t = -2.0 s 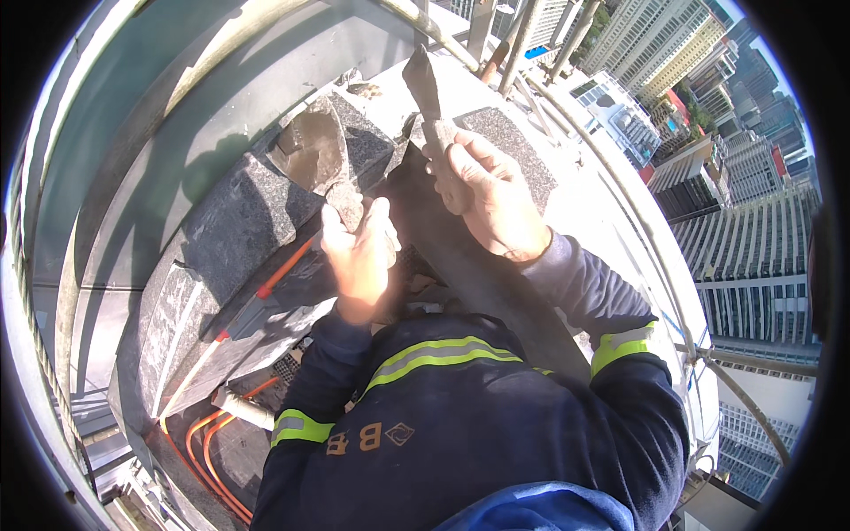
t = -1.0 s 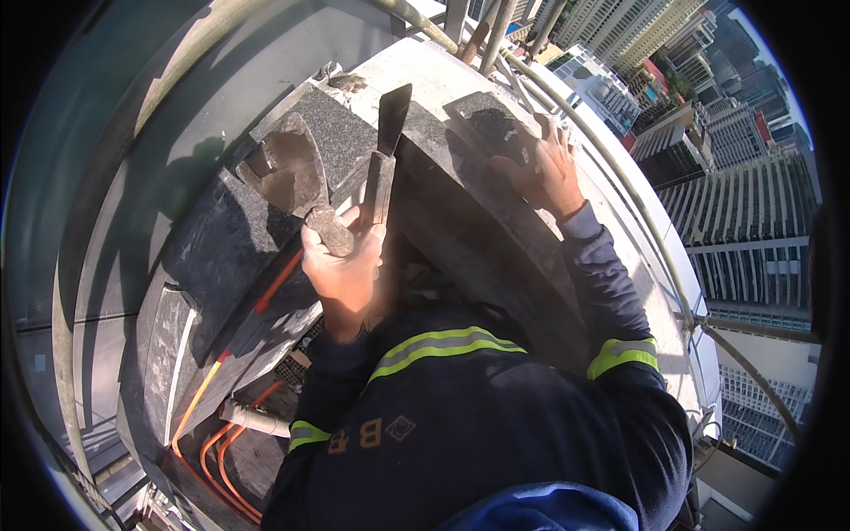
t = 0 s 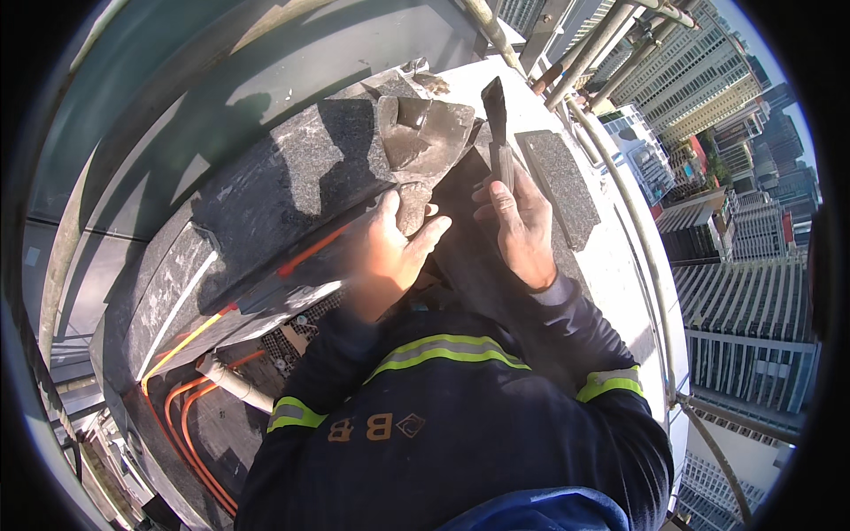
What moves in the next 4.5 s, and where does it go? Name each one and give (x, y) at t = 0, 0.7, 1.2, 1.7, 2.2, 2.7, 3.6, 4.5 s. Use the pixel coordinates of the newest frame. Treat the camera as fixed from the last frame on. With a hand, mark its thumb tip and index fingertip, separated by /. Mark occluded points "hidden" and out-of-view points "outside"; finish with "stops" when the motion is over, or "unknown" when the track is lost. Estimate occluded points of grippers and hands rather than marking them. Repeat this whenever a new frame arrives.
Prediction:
wide putty knife: (420, 157) (378, 143) (337, 177) (350, 183) (384, 168) (381, 168) (285, 174) (290, 180)
narrow putty knife: (499, 135) (511, 109) (493, 107) (494, 107) (518, 80) (455, 150) (343, 152) (345, 162)
dark speckled granite strip: (559, 186) (559, 186) (559, 186) (559, 186) (559, 186) (559, 186) (452, 100) (444, 94)
left hand: (434, 223)/(414, 206) (370, 207)/(365, 181) (343, 228)/(324, 210) (355, 237)/(332, 222) (419, 223)/(401, 213) (439, 222)/(413, 204) (334, 208)/(314, 200) (335, 221)/(316, 215)
right hand: (490, 187)/(487, 163) (541, 137)/(527, 106) (506, 117)/(494, 99) (515, 114)/(501, 102) (527, 110)/(515, 93) (470, 186)/(470, 168) (467, 121)/(488, 99) (441, 117)/(454, 96)

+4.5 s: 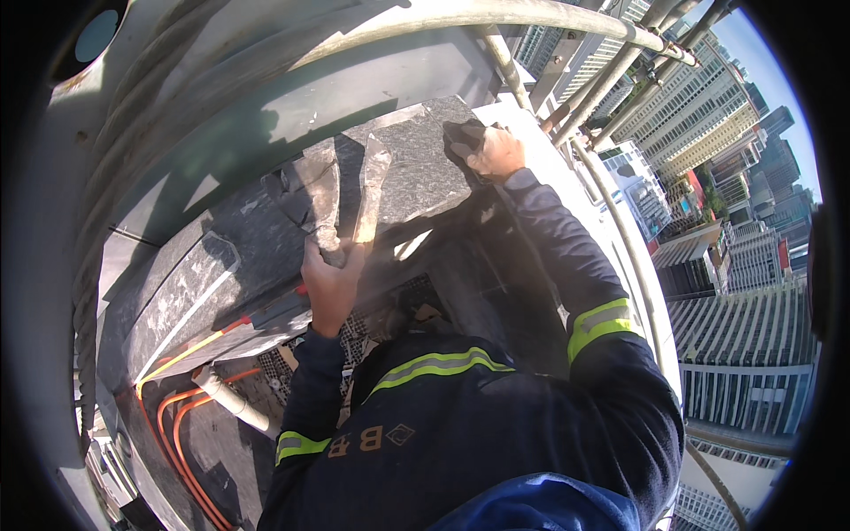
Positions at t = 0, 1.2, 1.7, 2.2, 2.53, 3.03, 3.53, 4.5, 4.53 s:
wide putty knife: (316, 202) (331, 192) (329, 190) (327, 186) (336, 168) (316, 186) (319, 179) (309, 224) (309, 223)
narrow putty knife: (371, 190) (389, 180) (391, 181) (389, 178) (398, 165) (387, 181) (394, 175) (378, 205) (378, 206)
left hand: (357, 246)/(338, 238) (373, 238)/(355, 228) (371, 238)/(354, 230) (371, 231)/(355, 222) (380, 216)/(361, 206) (364, 234)/(348, 225) (368, 234)/(350, 224) (366, 265)/(348, 258) (366, 265)/(348, 259)
right hand: (459, 154)/(471, 135) (454, 160)/(455, 136) (455, 164)/(454, 134) (458, 168)/(458, 137) (451, 167)/(452, 137) (469, 122)/(484, 124) (456, 112)/(472, 111) (446, 90)/(450, 103) (454, 80)/(458, 95)

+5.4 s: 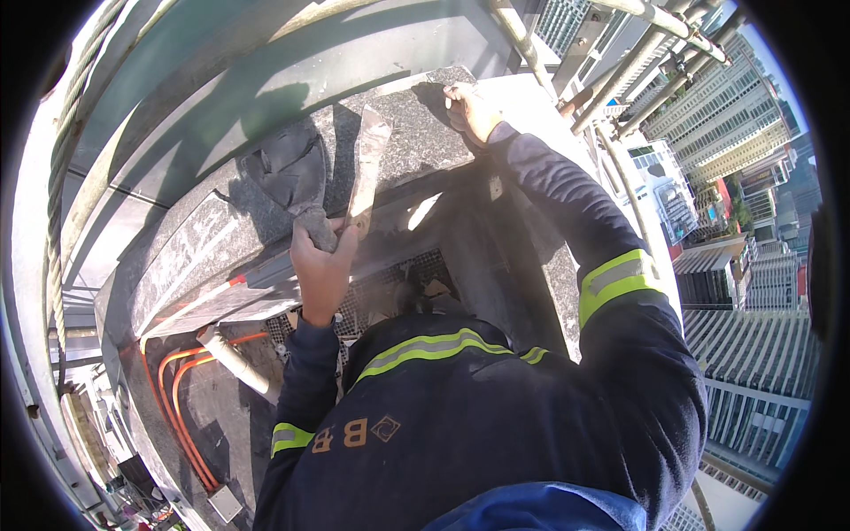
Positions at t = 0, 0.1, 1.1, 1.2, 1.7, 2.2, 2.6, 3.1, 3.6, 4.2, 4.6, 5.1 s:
wide putty knife: (297, 183) (302, 185) (310, 181) (315, 179) (414, 163) (444, 151) (455, 165) (309, 114) (315, 112) stops
narrow putty knife: (368, 166) (372, 166) (379, 165) (388, 159) (522, 164) (510, 188) (500, 195) (500, 93) (465, 69) (471, 63) (482, 63) (485, 73)
left hand: (351, 226)/(338, 220) (354, 229)/(339, 223) (359, 225)/(340, 217) (370, 223)/(349, 214) (442, 224)/(431, 209) (434, 212)/(425, 187) (419, 217)/(416, 187) (331, 153)/(326, 162) (336, 151)/(332, 141) stops
right hand: (446, 87)/(453, 99) (457, 61)/(461, 74) (491, 63)/(492, 80) (481, 122)/(477, 131) (515, 199)/(503, 200) (522, 207)/(502, 229) (521, 202)/(501, 238) (496, 98)/(498, 99) (460, 76)/(467, 68) (473, 71)/(475, 64) (479, 74)/(487, 66) (486, 82)/(492, 74)

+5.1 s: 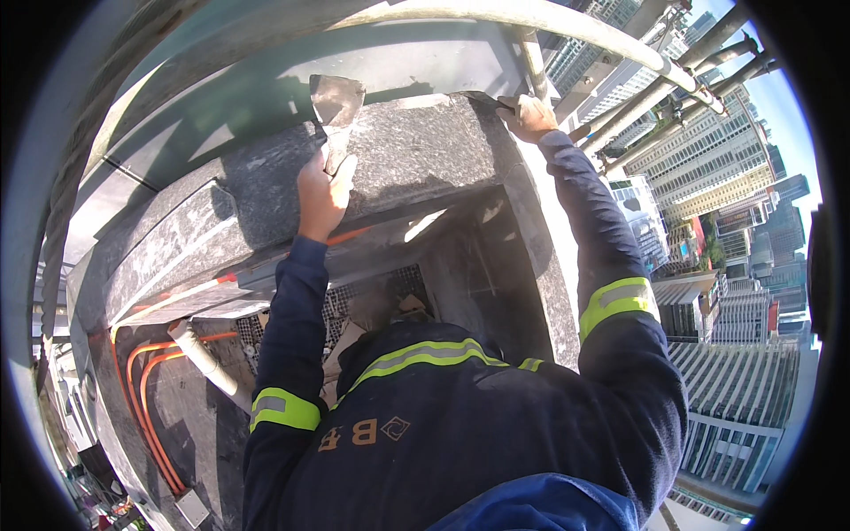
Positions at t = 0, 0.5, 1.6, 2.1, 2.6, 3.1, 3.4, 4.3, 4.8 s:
narrow putty knife: (498, 102) (483, 97) (510, 73) (500, 83) (475, 79) (496, 99) (489, 105) (492, 103) (518, 97)
right hand: (498, 110)/(504, 104) (483, 111)/(485, 101) (515, 78)/(519, 78) (507, 76)/(514, 80) (475, 64)/(478, 69) (511, 111)/(509, 101) (502, 113)/(504, 104) (512, 110)/(506, 97) (504, 123)/(510, 121)

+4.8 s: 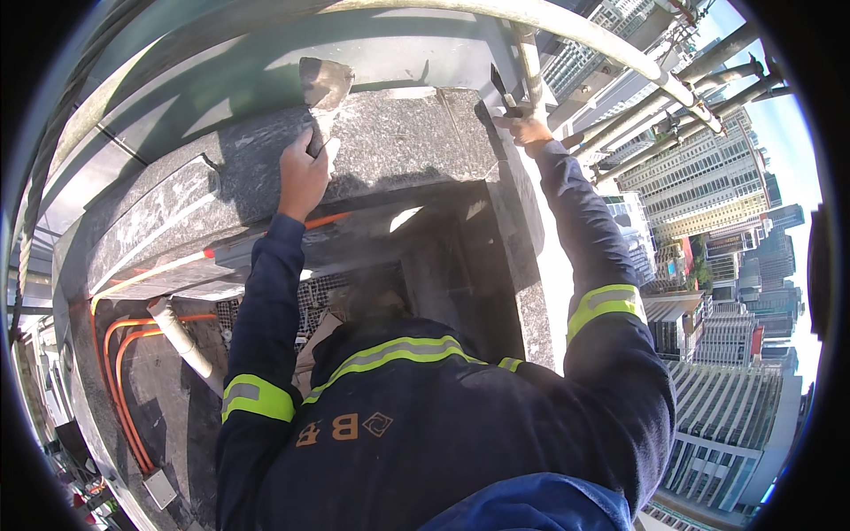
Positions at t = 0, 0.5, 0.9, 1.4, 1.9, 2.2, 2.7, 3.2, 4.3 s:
wide putty knife: (323, 98) (323, 98) (333, 97) (328, 99) (332, 98) (339, 99) (424, 105) (440, 138) (392, 114)
narrow putty knife: (506, 96) (493, 93) (491, 95) (479, 95) (485, 91) (510, 97) (464, 149) (487, 138) (555, 158)
left hand: (331, 141)/(326, 135) (333, 143)/(329, 135) (330, 143)/(328, 138) (328, 145)/(325, 142) (332, 145)/(328, 148) (335, 147)/(336, 147) (411, 166)/(405, 143) (408, 187)/(410, 155) (338, 155)/(343, 129)
right hand: (491, 121)/(497, 119) (485, 123)/(489, 116) (481, 121)/(488, 116) (472, 117)/(485, 118) (481, 113)/(490, 115) (505, 108)/(504, 115) (475, 164)/(466, 178) (504, 162)/(489, 176) (560, 182)/(552, 189)

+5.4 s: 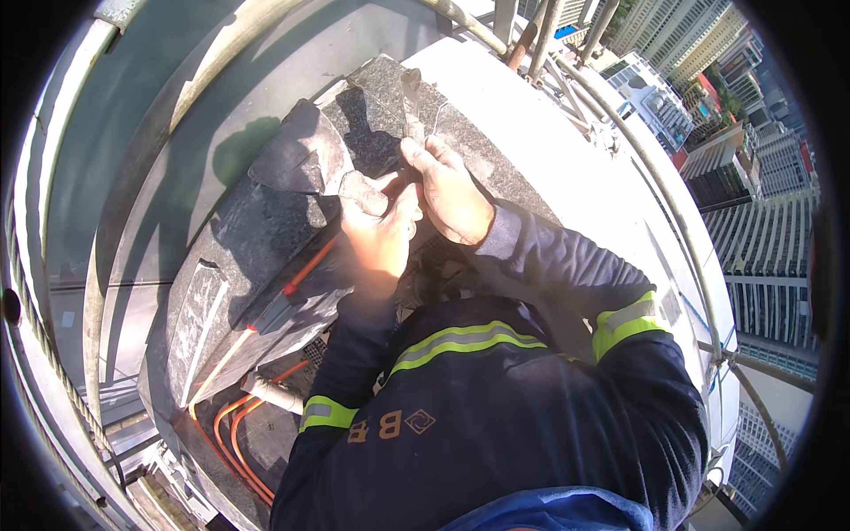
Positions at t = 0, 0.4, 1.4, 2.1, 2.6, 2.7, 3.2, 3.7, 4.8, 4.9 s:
wide putty knife: (316, 162) (256, 188) (254, 204) (195, 295) (198, 299) hidden hidden hidden hidden hidden
narrow putty knife: (417, 126) (413, 115) (447, 104) (550, 135) stops
left hand: (414, 188)/(391, 179) (311, 209)/(313, 215) (301, 236)/(282, 229) (204, 315)/(181, 315) (297, 144)/(296, 131) (361, 74)/(364, 69) (400, 56)/(390, 55) (402, 60)/(382, 55) stops
right hand: (404, 141)/(400, 150) (420, 147)/(426, 149) (482, 128)/(482, 121) (567, 161)/(572, 138) (488, 122)/(489, 95) (459, 122)/(461, 95) (451, 112)/(460, 104) (449, 105)/(451, 103) (461, 102)/(456, 102) (464, 101)/(458, 103)

